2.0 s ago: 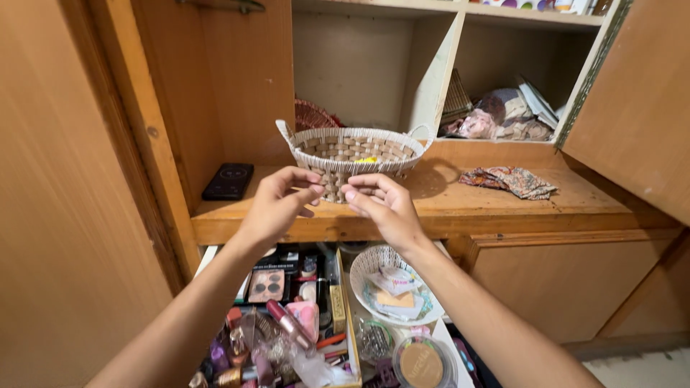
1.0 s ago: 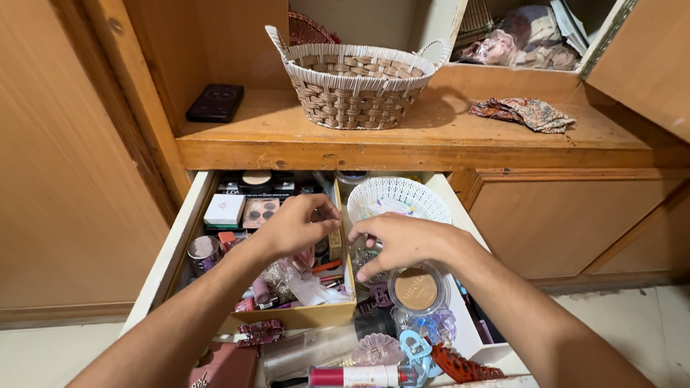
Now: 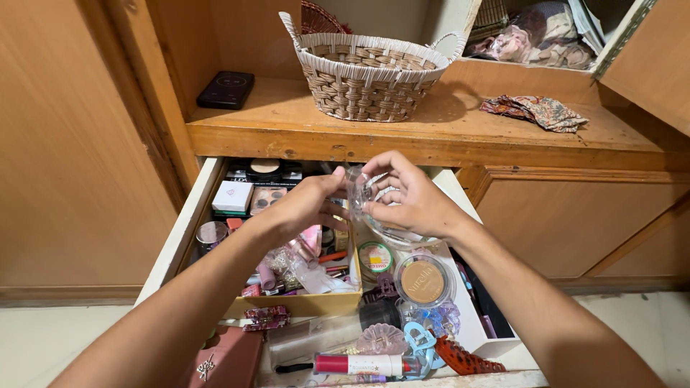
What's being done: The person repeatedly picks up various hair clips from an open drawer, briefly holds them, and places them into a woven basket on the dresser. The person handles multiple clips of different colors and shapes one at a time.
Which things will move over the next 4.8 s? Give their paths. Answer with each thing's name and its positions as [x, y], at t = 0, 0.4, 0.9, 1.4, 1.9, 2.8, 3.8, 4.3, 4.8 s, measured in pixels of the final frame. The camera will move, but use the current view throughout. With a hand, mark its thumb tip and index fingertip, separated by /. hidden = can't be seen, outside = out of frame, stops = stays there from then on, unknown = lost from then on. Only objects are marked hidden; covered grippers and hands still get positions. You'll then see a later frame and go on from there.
dark beaded hair clip in clear plastic wrapper: [360, 193] [349, 180] [356, 167] stops
left hand: [340, 169]/[356, 191] [348, 164]/[349, 169] [353, 169]/[353, 152] [356, 177]/[355, 155] [356, 177]/[356, 155] [355, 176]/[359, 155] [352, 176]/[352, 155] [356, 176]/[358, 152] [351, 174]/[350, 149]
right hand: [368, 210]/[367, 174] [370, 193]/[368, 158] [368, 180]/[363, 166] [367, 179]/[367, 160] [371, 177]/[368, 162] [367, 181]/[365, 169] [369, 180]/[365, 168] [368, 182]/[368, 172] [366, 181]/[364, 162]

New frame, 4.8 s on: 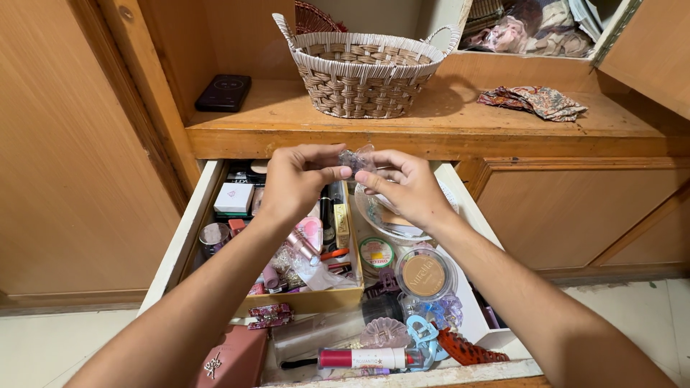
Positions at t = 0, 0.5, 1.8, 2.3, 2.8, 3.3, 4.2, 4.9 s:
right hand: [362, 177]/[359, 159] [359, 182]/[359, 162] [366, 172]/[362, 165] stops

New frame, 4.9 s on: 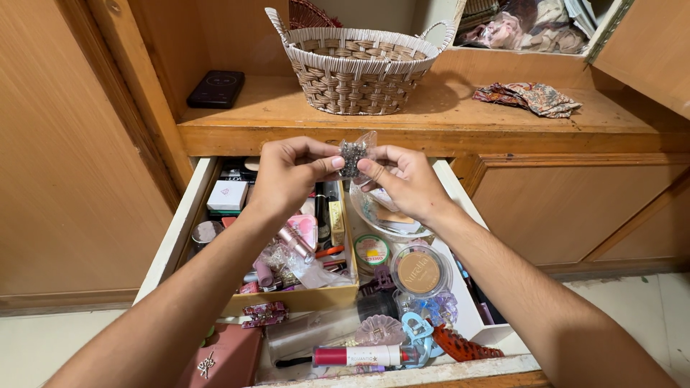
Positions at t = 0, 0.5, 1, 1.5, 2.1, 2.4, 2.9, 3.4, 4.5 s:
dark beaded hair clip in clear plastic wrapper: [354, 157] [357, 152] [351, 153] [351, 154] [352, 149] [356, 156] [357, 140] [363, 94] hidden
left hand: [340, 161]/[339, 154] [346, 165]/[346, 146] [349, 171]/[349, 156] [347, 171]/[348, 157] [348, 166]/[350, 153] [350, 169]/[349, 156] [340, 142]/[340, 134] [345, 94]/[347, 85] [326, 23]/outside
right hand: [363, 166]/[358, 160] [367, 164]/[363, 157] [361, 167]/[358, 154] [360, 169]/[357, 154] [358, 166]/[355, 156] [362, 171]/[361, 146] [370, 150]/[370, 136] [384, 102]/[379, 92] [376, 0]/outside

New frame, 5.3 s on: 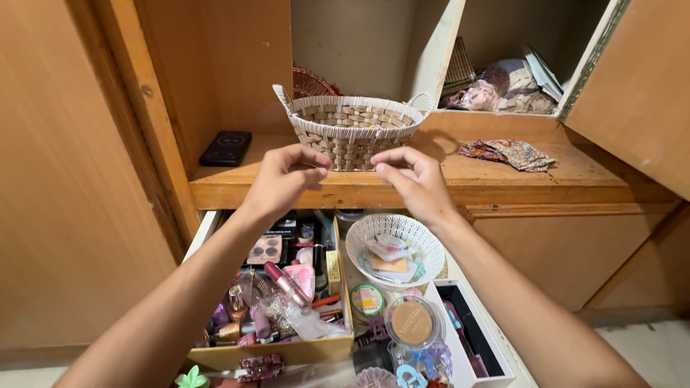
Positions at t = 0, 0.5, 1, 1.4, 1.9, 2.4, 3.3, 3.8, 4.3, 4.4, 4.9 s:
dark purple claw clip: [373, 332] [373, 332] [373, 332] [375, 334] [376, 314] [369, 270] [345, 217] stops
left hand: [322, 172]/[325, 165] [348, 243]/[348, 237] [342, 270]/[346, 261] [338, 278]/[341, 269] [339, 280]/[342, 271] [322, 276]/[349, 262] [330, 213]/[334, 208] [333, 213]/[338, 205] [337, 216]/[341, 204] [341, 224]/[342, 206] [339, 230]/[340, 211]
right hand: [380, 170]/[376, 162] [369, 256]/[367, 252] [378, 310]/[374, 305] [382, 319]/[377, 316] [384, 299]/[379, 295] [383, 257]/[381, 253] [358, 237]/[355, 227] [364, 230]/[360, 216] [369, 222]/[362, 214] [369, 221]/[362, 212] [366, 231]/[362, 218]

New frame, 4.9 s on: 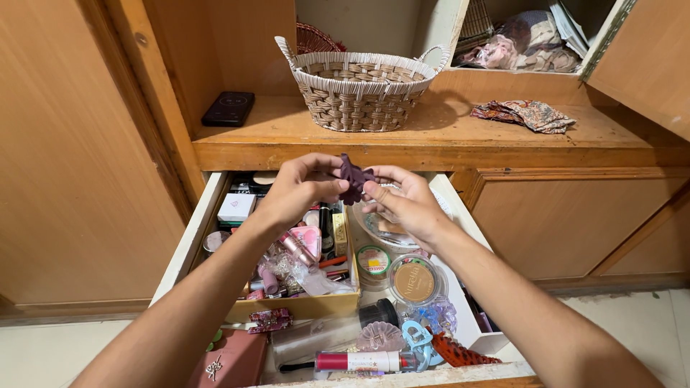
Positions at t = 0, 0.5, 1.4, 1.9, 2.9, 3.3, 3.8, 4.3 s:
dark purple claw clip: [353, 179] [345, 170] [338, 146] [354, 92] [355, 16] [357, 78] stops
left hand: [343, 185]/[345, 167] [340, 188]/[342, 170] [326, 146]/[316, 119] [332, 94]/[328, 75] [327, 22]/[332, 7] [314, 27]/[300, 6] [295, 75]/[301, 71] [278, 150]/[286, 146]
right hand: [371, 187]/[367, 176] [366, 190]/[371, 165] [369, 151]/[364, 140] [386, 107]/[383, 92] [384, 23]/[384, 12] [382, 5]/[424, 3] [375, 56]/[382, 49] [333, 146]/[331, 133]

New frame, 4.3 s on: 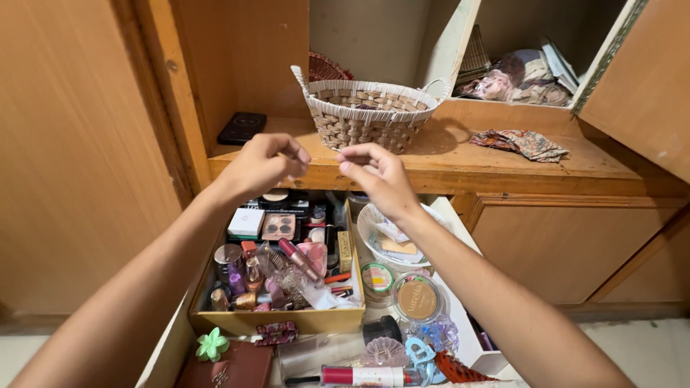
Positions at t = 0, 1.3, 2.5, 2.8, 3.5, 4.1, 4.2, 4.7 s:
green flower hair clip: [212, 344] [196, 354] [345, 181] [345, 175] [338, 182] [338, 183] [339, 181] [337, 175]
left hand: [294, 168]/[301, 164] [205, 356]/[217, 338] [339, 176]/[338, 179] [342, 182]/[343, 167] [330, 191]/[332, 180] [329, 187]/[330, 182] [328, 186]/[330, 181] [327, 179]/[328, 175]
right hand: [345, 167]/[343, 154] [239, 350]/[219, 341] [352, 192]/[348, 166] [354, 191]/[349, 165] [347, 194]/[345, 170] [345, 197]/[343, 171] [346, 196]/[343, 170] [346, 188]/[343, 170]

